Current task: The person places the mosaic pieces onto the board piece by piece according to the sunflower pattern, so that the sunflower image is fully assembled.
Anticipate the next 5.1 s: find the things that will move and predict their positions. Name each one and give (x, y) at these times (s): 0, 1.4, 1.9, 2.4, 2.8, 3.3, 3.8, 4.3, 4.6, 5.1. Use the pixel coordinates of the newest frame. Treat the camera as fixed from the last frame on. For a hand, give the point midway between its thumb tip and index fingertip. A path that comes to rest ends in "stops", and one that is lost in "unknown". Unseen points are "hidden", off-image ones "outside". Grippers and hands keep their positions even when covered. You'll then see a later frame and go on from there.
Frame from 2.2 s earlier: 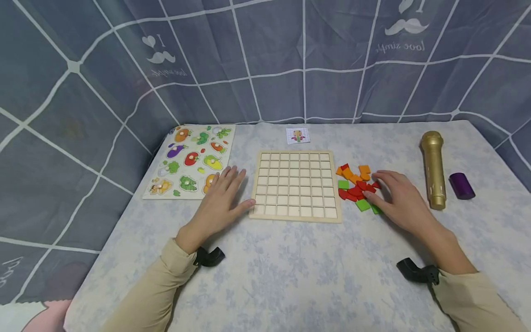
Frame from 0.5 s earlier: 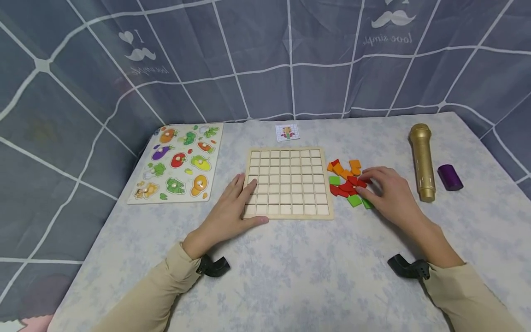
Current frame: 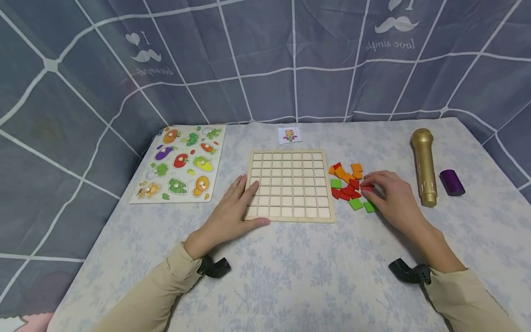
red quarter-circle tile: (366, 188) (344, 180) (314, 183) (309, 185) stops
right hand: (360, 190) (341, 180) (314, 180) (308, 181) (308, 183) (309, 181) (346, 162) (359, 171) (358, 174) (355, 171)

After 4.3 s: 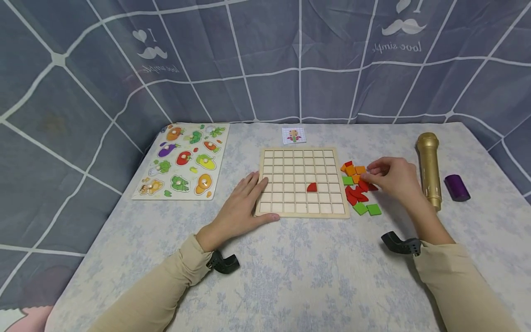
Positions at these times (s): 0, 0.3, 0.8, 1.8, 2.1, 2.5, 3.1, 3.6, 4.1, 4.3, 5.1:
orange round tile: (364, 176) (363, 176) (360, 171) (302, 167) (300, 167) stops
right hand: (362, 173) (361, 176) (358, 173) (302, 161) (300, 162) (299, 163) (298, 164) (306, 160) (346, 154) (352, 162) (345, 172)

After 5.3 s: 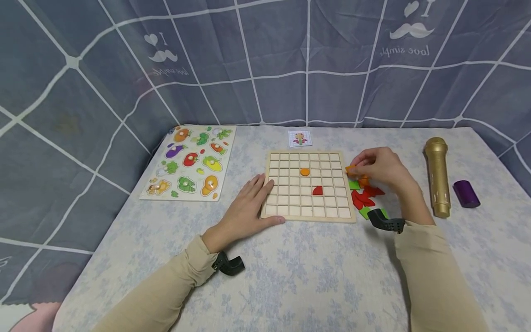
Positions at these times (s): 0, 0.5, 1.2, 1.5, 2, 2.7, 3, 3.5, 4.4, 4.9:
orange square tile: (351, 170) (317, 159) (305, 164) stops
orange square tile: (367, 174) (367, 174) (367, 174) (367, 174) (366, 174) (365, 174) (365, 174) (365, 172) (366, 170) (339, 163)
right hand: (347, 170) (319, 156) (304, 160) (310, 154) (347, 154) (364, 175) (364, 175) (363, 174) (363, 172) (338, 160)

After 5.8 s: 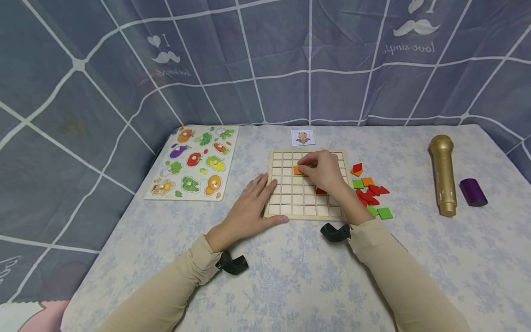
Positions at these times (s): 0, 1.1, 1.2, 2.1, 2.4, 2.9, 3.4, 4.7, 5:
orange square tile: (357, 172) (357, 172) (357, 172) (355, 171) (355, 172) (355, 170) (338, 166) (318, 171) (318, 171)
right hand: (295, 165) (342, 161) (349, 160) (361, 163) (357, 167) (355, 173) (337, 168) (336, 164) (356, 164)

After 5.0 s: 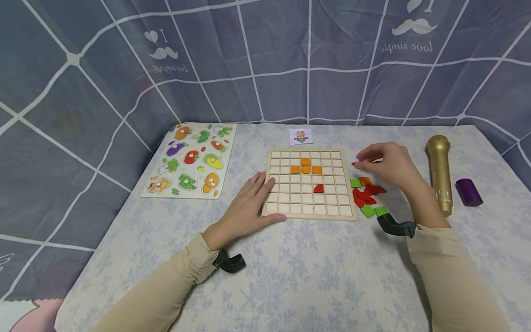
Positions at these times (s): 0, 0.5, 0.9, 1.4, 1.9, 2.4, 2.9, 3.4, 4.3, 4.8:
orange square tile: hidden (365, 180) (364, 178) (363, 174) (354, 169) (323, 174) (310, 176) stops
right hand: (354, 163) (361, 182) (360, 180) (360, 175) (349, 171) (317, 176) (305, 177) (304, 181) (327, 173) (355, 179)

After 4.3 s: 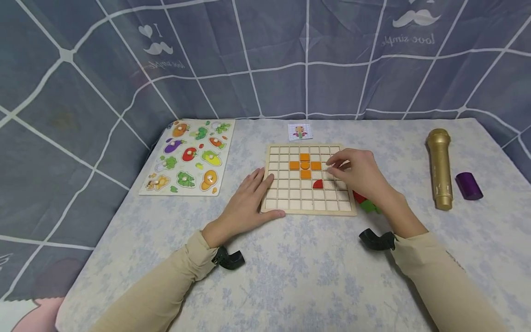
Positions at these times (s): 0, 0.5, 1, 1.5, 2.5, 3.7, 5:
green square tile: (357, 176) (357, 175) (358, 176) (332, 174) (308, 182) stops
right hand: (326, 169) (355, 175) (358, 176) (332, 177) (307, 185) (331, 182) (367, 206)

